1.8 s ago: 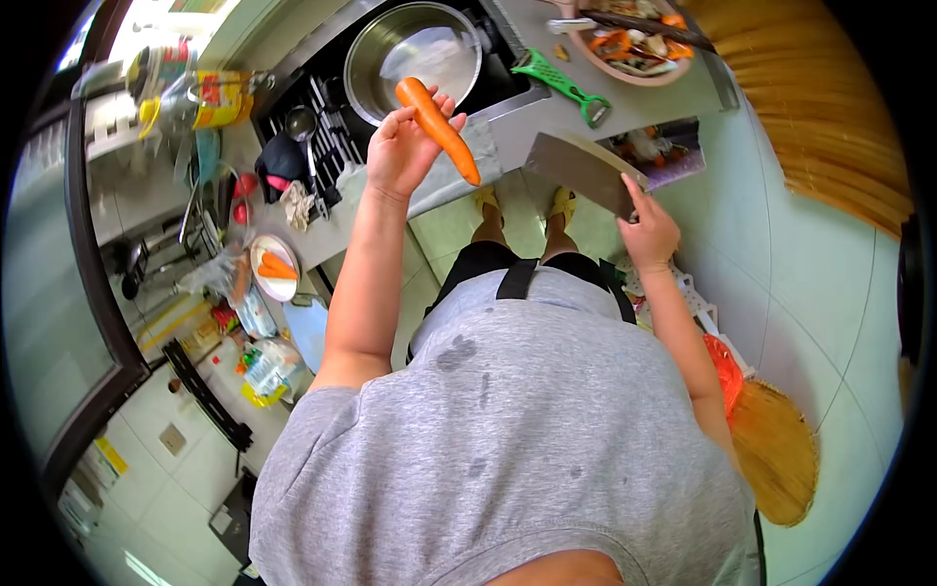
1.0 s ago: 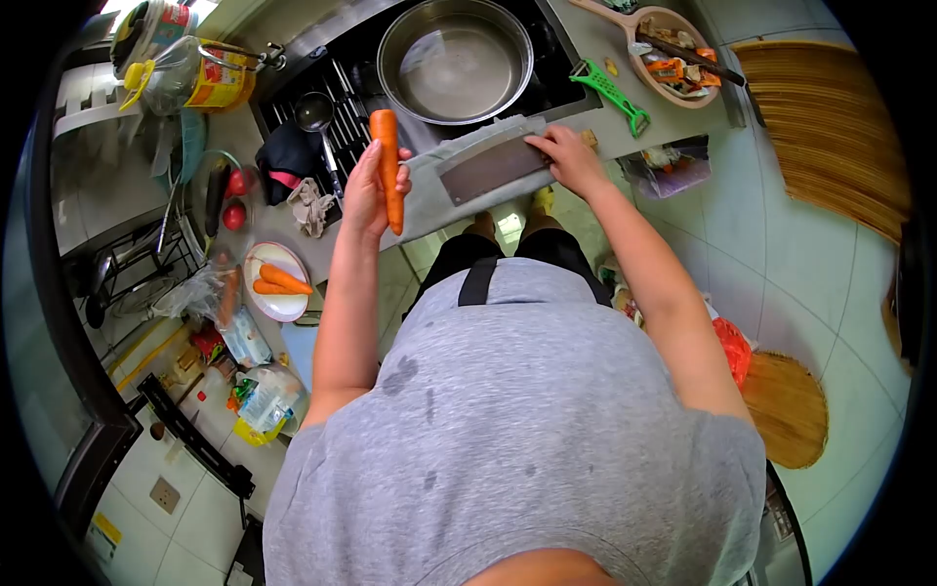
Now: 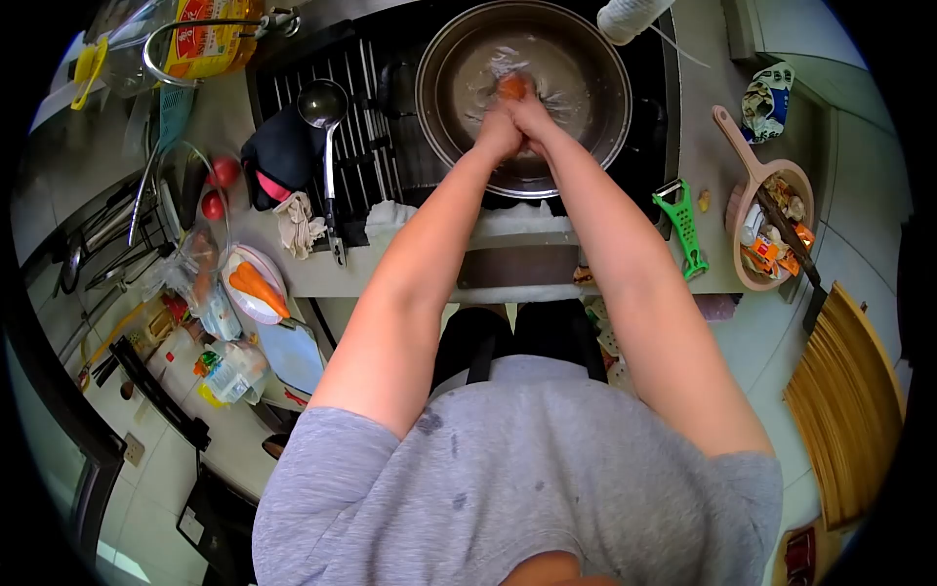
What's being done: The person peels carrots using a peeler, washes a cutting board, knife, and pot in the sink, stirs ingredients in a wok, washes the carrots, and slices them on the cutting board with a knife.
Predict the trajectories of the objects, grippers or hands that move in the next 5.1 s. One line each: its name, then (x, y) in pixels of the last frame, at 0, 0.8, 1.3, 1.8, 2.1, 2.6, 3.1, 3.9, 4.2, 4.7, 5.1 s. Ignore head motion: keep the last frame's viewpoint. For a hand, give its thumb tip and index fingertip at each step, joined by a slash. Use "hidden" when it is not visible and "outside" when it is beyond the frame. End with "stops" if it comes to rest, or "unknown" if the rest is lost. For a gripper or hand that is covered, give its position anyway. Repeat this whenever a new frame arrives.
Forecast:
large orange carrot: (511, 91) (421, 129) (390, 121) (374, 116) (524, 198) (724, 381) (726, 364) (720, 344) (724, 353) (729, 329) (733, 352)
green peeler: (681, 227) (681, 227) (679, 216) (723, 374) (708, 389) (729, 399) (726, 381) (727, 326) (723, 335) (727, 356) (730, 333)
left hand: (525, 127)/(515, 116) (415, 147)/(396, 137) (383, 138)/(360, 131) (384, 104)/(360, 107) (474, 216)/(489, 213) (719, 383)/(716, 375) (722, 353)/(711, 371) (716, 334)/(704, 349) (718, 341)/(706, 356) (728, 325)/(710, 319) (734, 348)/(715, 343)
right hand: (498, 101)/(509, 84) (572, 174)/(573, 142) (677, 254)/(701, 239) (716, 439)/(724, 415) (739, 440)/(722, 400) (726, 429)/(742, 414) (724, 406)/(738, 391) (725, 332)/(730, 330) (736, 345)/(727, 335) (733, 379)/(739, 367) (729, 342)/(730, 338)

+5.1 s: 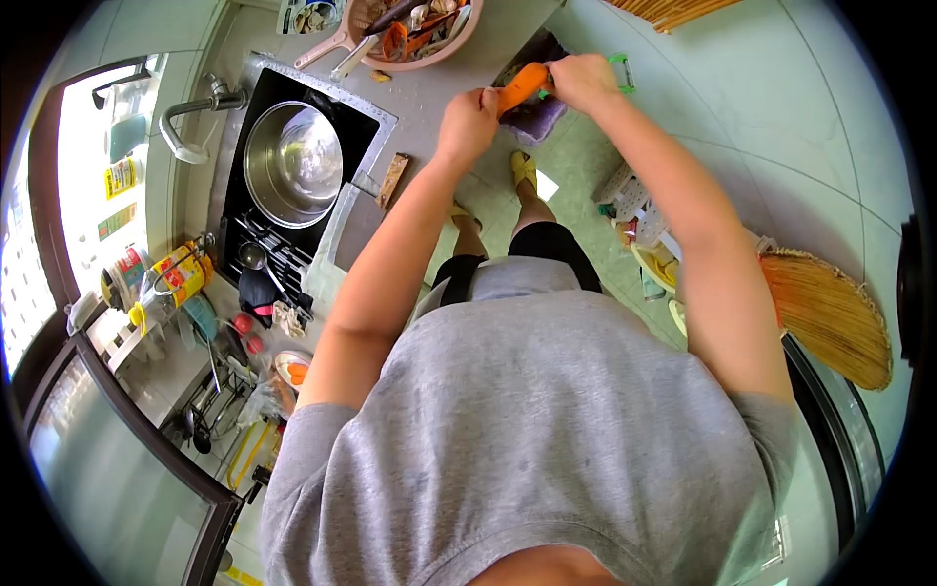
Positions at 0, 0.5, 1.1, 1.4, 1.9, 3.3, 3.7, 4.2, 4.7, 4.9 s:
large orange carrot: (515, 89) (497, 93) (542, 77) (507, 76) (487, 95) (503, 88) (498, 84) (491, 79) (458, 110) (461, 107)
green peeler: (583, 78) (582, 70) (577, 121) (575, 93) (570, 81) (580, 68) (549, 70) (579, 70) (579, 79) (557, 80)
left hand: (489, 90)/(493, 109) (473, 91)/(475, 104) (547, 91)/(548, 92) (500, 81)/(503, 80) (485, 114)/(484, 94) (473, 107)/(478, 92) (474, 95)/(478, 83) (462, 101)/(473, 81) (444, 108)/(460, 117) (446, 108)/(464, 116)
right hand: (553, 84)/(558, 82) (559, 75)/(570, 68) (556, 104)/(555, 104) (580, 84)/(571, 90) (539, 87)/(547, 77) (546, 77)/(554, 74) (521, 79)/(526, 71) (551, 79)/(562, 76) (553, 79)/(560, 64) (528, 83)/(524, 60)

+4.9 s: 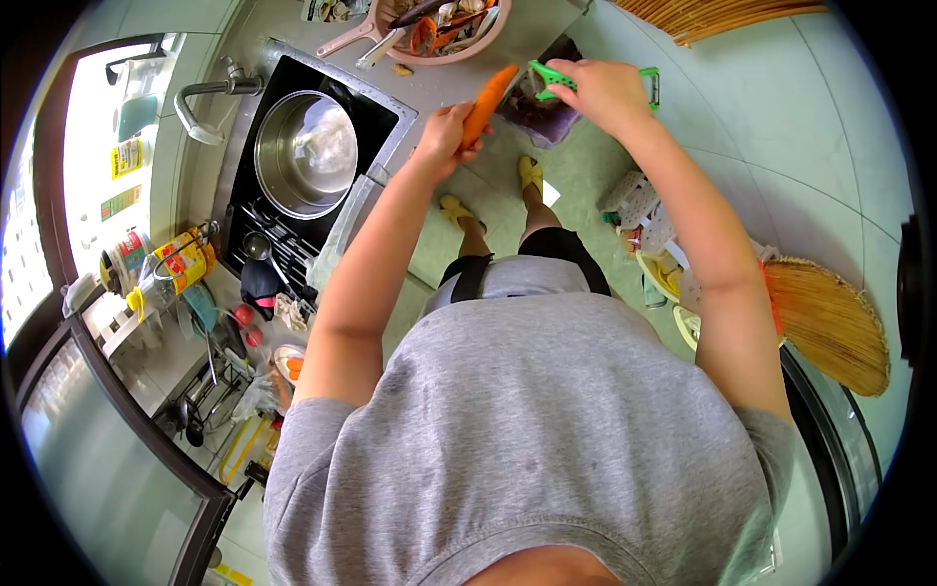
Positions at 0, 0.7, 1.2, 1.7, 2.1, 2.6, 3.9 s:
large orange carrot: (485, 105) (510, 96) (397, 147) (298, 377) (302, 366) stops
green peeler: (581, 85) (590, 71) (569, 83) (429, 132) (337, 156) (380, 107) (386, 112)
left hand: (472, 104)/(488, 114) (493, 93)/(508, 103) (396, 169)/(394, 158) (300, 372)/(299, 381) (313, 374)/(312, 381) (269, 383)/(259, 379) (336, 355)/(327, 353)
right hand: (554, 86)/(552, 63) (563, 75)/(563, 66) (561, 96)/(566, 58) (447, 139)/(431, 102) (348, 164)/(348, 125) (398, 114)/(390, 88) (334, 154)/(321, 149)

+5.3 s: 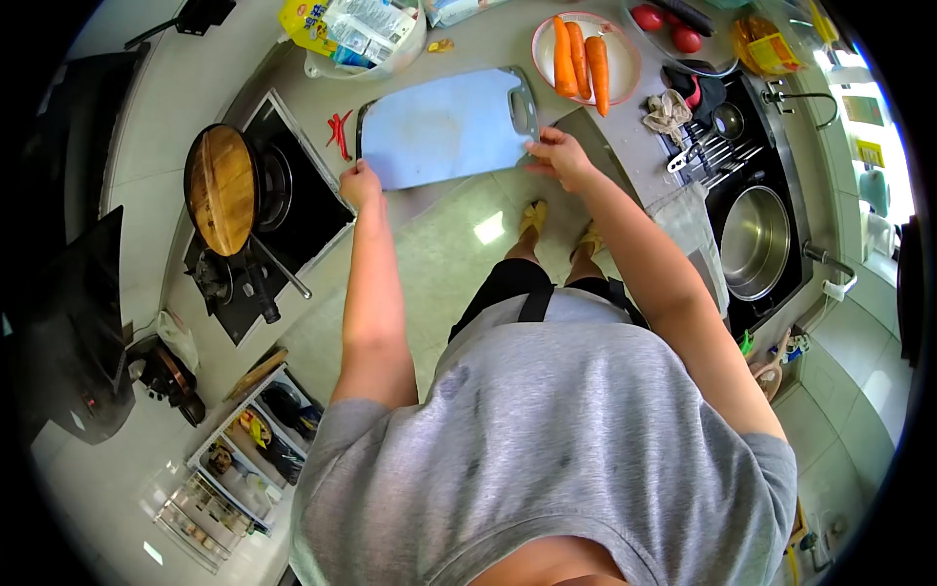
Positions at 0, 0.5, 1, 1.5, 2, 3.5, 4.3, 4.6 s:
light blue cutting board: (445, 127) (692, 171) (801, 298) (803, 286) (797, 217) (795, 268) (798, 267) (811, 273)
left hand: (361, 160)/(361, 168) (554, 51)/(557, 57) (732, 326)/(729, 307) (775, 278)/(773, 287) (758, 174)/(757, 181) (770, 248)/(769, 248) (773, 256)/(771, 259) (784, 262)/(780, 261)
right hand: (527, 142)/(527, 137) (718, 248)/(713, 236) (772, 333)/(771, 316) (746, 330)/(747, 304) (736, 302)/(736, 291) (761, 239)/(766, 221) (787, 252)/(780, 229) (756, 255)/(760, 254)

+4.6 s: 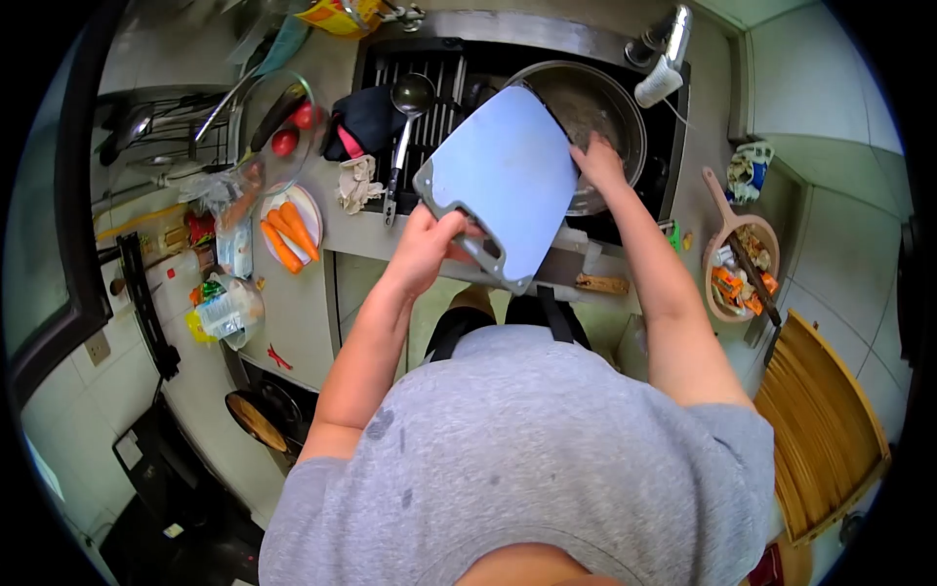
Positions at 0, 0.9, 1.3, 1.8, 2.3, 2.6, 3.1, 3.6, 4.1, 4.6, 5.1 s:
light blue cutting board: (501, 183) (388, 170) (385, 163) (374, 157) (431, 179) (457, 176) (459, 180) (484, 190) (518, 180) (494, 178) (490, 171)
left hand: (464, 220)/(477, 211) (356, 233)/(369, 211) (354, 219)/(367, 202) (349, 209)/(361, 202) (409, 202)/(422, 195) (431, 214)/(446, 207) (414, 228)/(431, 206) (441, 233)/(460, 209) (475, 236)/(494, 215) (434, 231)/(454, 205) (414, 228)/(429, 204)

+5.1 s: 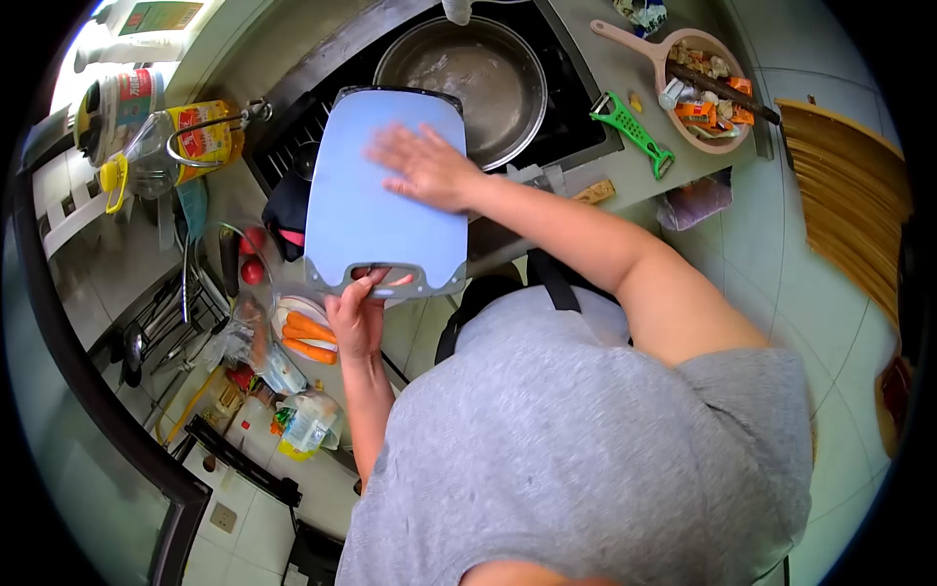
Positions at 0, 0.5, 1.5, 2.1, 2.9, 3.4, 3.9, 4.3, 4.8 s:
light blue cutting board: (388, 190) (372, 188) (398, 168) (421, 150) (406, 173) (410, 161) (412, 138) (412, 151) (427, 146)
steel wool scrubber: hidden hidden hidden hidden (424, 160) (460, 107) (448, 121) (468, 92) (363, 176)
left hand: (363, 285)/(361, 257) (352, 280)/(341, 247) (384, 228)/(393, 204) (399, 208)/(399, 190) (392, 231)/(392, 221) (379, 199)/(384, 194) (375, 161)/(383, 158) (362, 180)/(371, 171) (391, 176)/(392, 165)
right hand: (388, 189)/(372, 150) (549, 132)/(545, 126) (483, 82)/(468, 63) (376, 157)/(361, 146) (426, 177)/(426, 154) (464, 112)/(457, 99) (455, 130)/(436, 111) (470, 101)/(462, 89) (374, 163)/(354, 155)

